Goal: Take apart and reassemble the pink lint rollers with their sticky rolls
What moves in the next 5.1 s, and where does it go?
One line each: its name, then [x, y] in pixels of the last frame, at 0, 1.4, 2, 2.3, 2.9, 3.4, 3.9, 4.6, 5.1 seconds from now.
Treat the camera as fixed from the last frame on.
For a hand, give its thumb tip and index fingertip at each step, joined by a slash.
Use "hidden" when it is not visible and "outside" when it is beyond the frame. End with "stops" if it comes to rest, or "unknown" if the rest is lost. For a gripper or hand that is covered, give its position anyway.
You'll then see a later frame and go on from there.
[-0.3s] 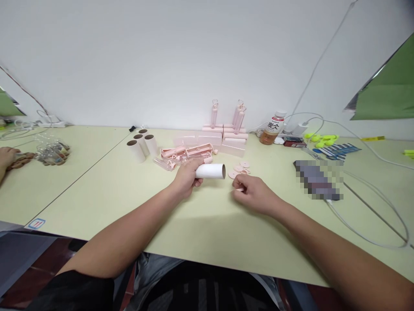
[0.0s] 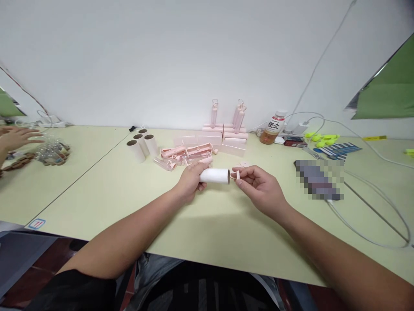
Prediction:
white sticky roll: [215, 176] [224, 174] [217, 192] [219, 200] [207, 174] [216, 182] [219, 184] [221, 185] [220, 189]
pink lint roller holder: [199, 150] [199, 150] [199, 150] [199, 151] [249, 147] [224, 197] [224, 198] [228, 194] [226, 197]
left hand: [209, 165]/[208, 169] [224, 178]/[222, 175] [225, 198]/[228, 176] [226, 209]/[233, 187] [210, 167]/[212, 159] [219, 175]/[220, 163] [224, 181]/[228, 167] [220, 200]/[234, 176] [217, 203]/[233, 183]
right hand: [236, 181]/[240, 181] [230, 185]/[234, 159] [223, 150]/[217, 149] [212, 152]/[207, 150] [255, 152]/[256, 150] [227, 176]/[231, 186] [228, 175]/[228, 185] [228, 173]/[222, 186] [225, 183]/[221, 187]

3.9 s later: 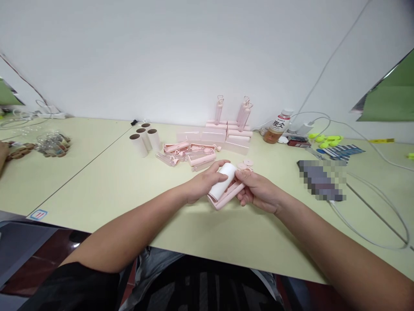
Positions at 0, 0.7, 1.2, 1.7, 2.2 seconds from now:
white sticky roll: [222, 181] [224, 182] [223, 186] [219, 181] [197, 158]
pink lint roller holder: [228, 195] [233, 191] [230, 194] [226, 185] [206, 159]
left hand: [228, 178]/[231, 164] [223, 197]/[238, 174] [220, 200]/[236, 180] [222, 192]/[231, 173] [206, 158]/[203, 141]
right hand: [232, 172]/[231, 183] [232, 170]/[225, 183] [229, 180]/[224, 184] [227, 182]/[229, 175] [238, 170]/[238, 167]

